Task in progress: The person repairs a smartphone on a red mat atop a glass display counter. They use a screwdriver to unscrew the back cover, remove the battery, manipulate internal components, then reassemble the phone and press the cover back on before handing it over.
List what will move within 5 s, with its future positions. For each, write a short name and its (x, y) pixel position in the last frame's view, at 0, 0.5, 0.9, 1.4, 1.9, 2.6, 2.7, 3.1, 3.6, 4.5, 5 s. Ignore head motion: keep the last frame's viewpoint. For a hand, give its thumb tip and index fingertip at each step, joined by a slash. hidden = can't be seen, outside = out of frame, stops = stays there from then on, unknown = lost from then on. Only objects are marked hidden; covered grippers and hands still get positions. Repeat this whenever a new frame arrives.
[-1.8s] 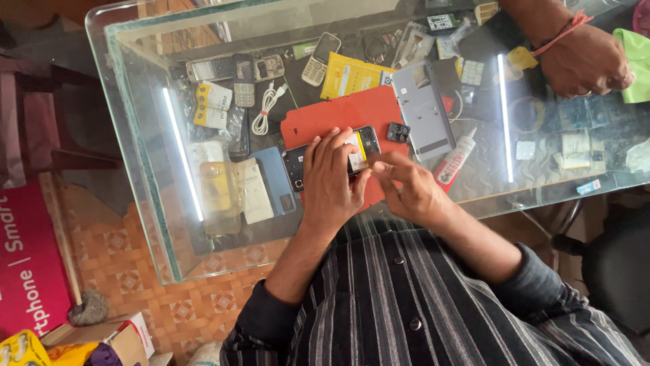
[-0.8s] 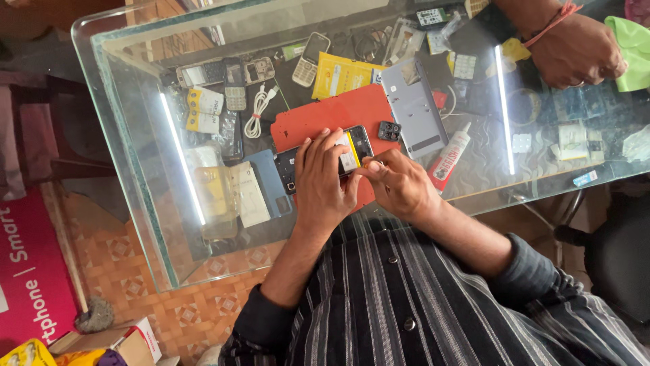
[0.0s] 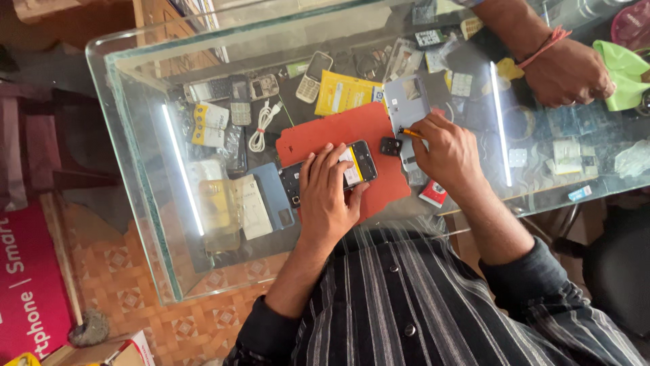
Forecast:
orange precision screwdriver: (414, 134) (408, 131) (389, 181) (408, 174) (399, 211) (392, 215) (390, 214) (384, 195) (381, 136) (381, 140) (376, 140)
left hand: (365, 183)/(347, 163) (371, 185)/(352, 164) (369, 194)/(373, 183) (366, 211)/(365, 206) (367, 210)/(361, 206) (364, 210)/(360, 204) (363, 209)/(360, 204) (366, 196)/(361, 194) (349, 165)/(360, 143) (374, 184)/(354, 146) (372, 181)/(351, 146)
right hand: (417, 138)/(413, 133) (410, 137)/(419, 132) (380, 186)/(387, 183) (397, 182)/(408, 162) (387, 218)/(423, 215) (383, 222)/(409, 219) (383, 219)/(405, 218) (380, 199)/(395, 194) (381, 141)/(394, 133) (368, 140)/(384, 122) (368, 135)/(377, 122)

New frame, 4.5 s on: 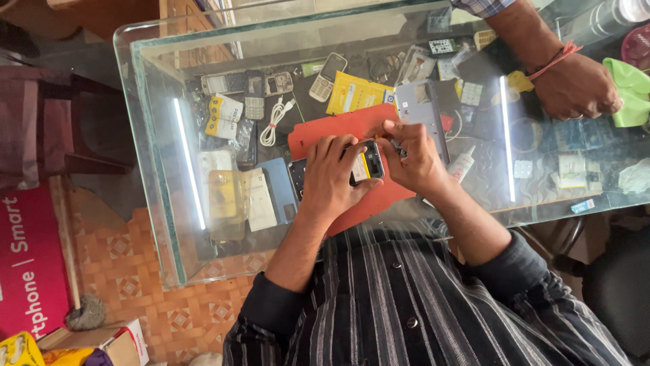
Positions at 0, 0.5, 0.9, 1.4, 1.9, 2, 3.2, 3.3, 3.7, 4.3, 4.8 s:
orange precision screwdriver: (390, 141) (385, 141) (392, 137) (390, 141) (392, 133) (395, 117) (414, 131) (398, 161) (390, 174) (414, 192) (391, 170)
left hand: (380, 185)/(363, 146) (378, 182)/(360, 147) (377, 182)/(362, 147) (379, 183)/(355, 143) (376, 184)/(358, 157) (376, 184)/(358, 158) (381, 174)/(373, 161) (386, 180)/(378, 167) (371, 197)/(366, 194) (376, 196)/(373, 191) (373, 179)/(369, 164)
right hand: (377, 141)/(394, 124) (377, 137)/(387, 123) (370, 138)/(393, 121) (374, 140)/(387, 127) (382, 128)/(402, 109) (395, 122)/(418, 98) (403, 140)/(412, 140) (395, 160)/(402, 160) (391, 183)/(390, 183) (401, 195)/(443, 200) (387, 177)/(406, 180)

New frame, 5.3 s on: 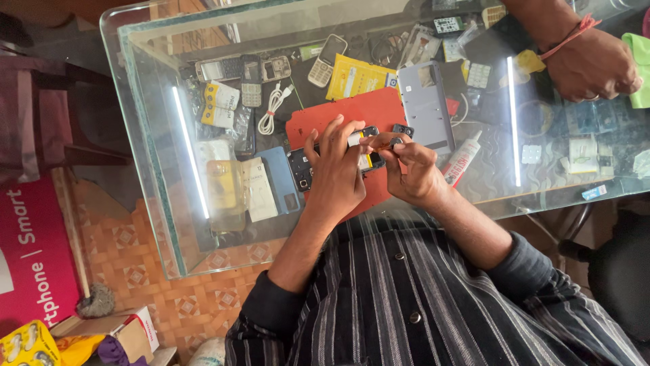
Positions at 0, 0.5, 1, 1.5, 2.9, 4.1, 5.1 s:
orange precision screwdriver: (385, 143) (394, 141) (393, 142) (395, 139) (398, 132) (417, 184) (409, 164)
small square black camera lens cover: (403, 132) hidden hidden hidden hidden (394, 161) (400, 140)
left hand: (349, 167)/(366, 153) (361, 170)/(375, 149) (360, 167)/(375, 146) (357, 161)/(354, 151) (361, 167)/(355, 152) (375, 168)/(373, 144) (346, 174)/(347, 168)
right hand: (385, 147)/(397, 147) (394, 147)/(409, 147) (390, 146)/(408, 140) (379, 149)/(406, 129) (397, 138)/(420, 116) (417, 163)/(408, 159) (422, 155)/(408, 146)

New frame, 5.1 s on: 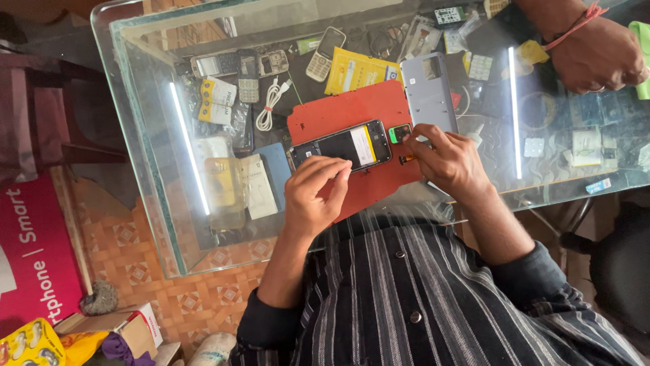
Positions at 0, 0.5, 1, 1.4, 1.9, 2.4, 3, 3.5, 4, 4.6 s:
orange precision screwdriver: (409, 159) (420, 160) (397, 201) (394, 199) (358, 182) (327, 168) (312, 173) (312, 173) hidden hidden
left hand: (346, 170)/(347, 163) (366, 191)/(363, 186) (364, 193)/(362, 189) (363, 194)/(360, 191) (342, 180)/(336, 178) (303, 190)/(317, 171) (290, 197)/(306, 173) (291, 198)/(305, 174) (320, 182)/(290, 145) (320, 177)/(277, 149)
right hand: (423, 149)/(408, 140) (415, 161)/(417, 154) (384, 206)/(418, 201) (383, 202)/(413, 198) (358, 184)/(370, 179) (334, 169)/(336, 163) (325, 174)/(322, 167) (321, 175)/(322, 170) (312, 182)/(306, 167) (302, 189)/(304, 167)

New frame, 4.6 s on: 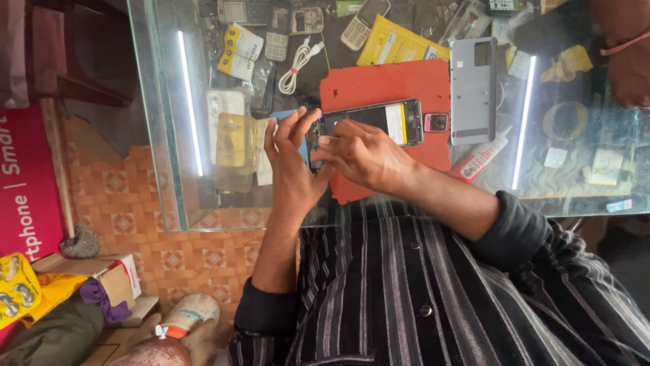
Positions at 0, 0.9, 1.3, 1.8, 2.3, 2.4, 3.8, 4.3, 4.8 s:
orange precision screwdriver: hidden (339, 147) (512, 99) (550, 131) (558, 139) (552, 142) (449, 186) (434, 178) (431, 178)
opened black smartphone: (370, 127) (370, 127) (384, 129) stops
left hand: (337, 152)/(300, 115) (336, 157)/(296, 115) (351, 157)/(308, 110) (419, 101)/(423, 101) (437, 91)/(436, 90) (435, 86)/(427, 82) (405, 174)/(388, 165) (403, 171)/(387, 163) (406, 176)/(393, 165)
right hand: (319, 161)/(329, 138) (333, 148)/(341, 124) (479, 105)/(548, 90) (531, 142)/(598, 133) (533, 144)/(605, 139) (530, 143)/(599, 142) (431, 186)/(483, 193) (423, 177)/(455, 179) (420, 179)/(451, 180)

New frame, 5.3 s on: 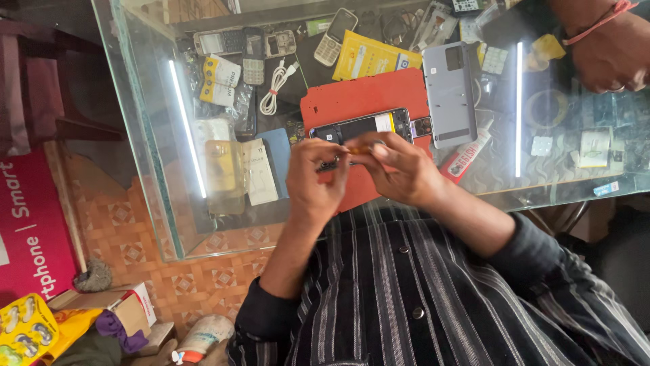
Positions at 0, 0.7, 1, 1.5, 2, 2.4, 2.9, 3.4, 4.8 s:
orange precision screwdriver: (362, 150) (317, 123) hidden hidden hidden hidden hidden (366, 93) (398, 177)
left hand: (347, 152)/(336, 146) (300, 159)/(299, 121) (300, 160)/(300, 123) (351, 173)/(293, 126) (350, 172)/(289, 127) (340, 166)/(288, 131) (343, 168)/(288, 127) (344, 171)/(291, 127) (379, 192)/(379, 179)
right hand: (356, 158)/(373, 143) (333, 127)/(325, 117) (321, 131)/(321, 115) (316, 129)/(315, 109) (309, 128)/(309, 108) (306, 141)/(306, 120) (314, 133)/(295, 114) (371, 105)/(385, 66) (385, 183)/(394, 182)

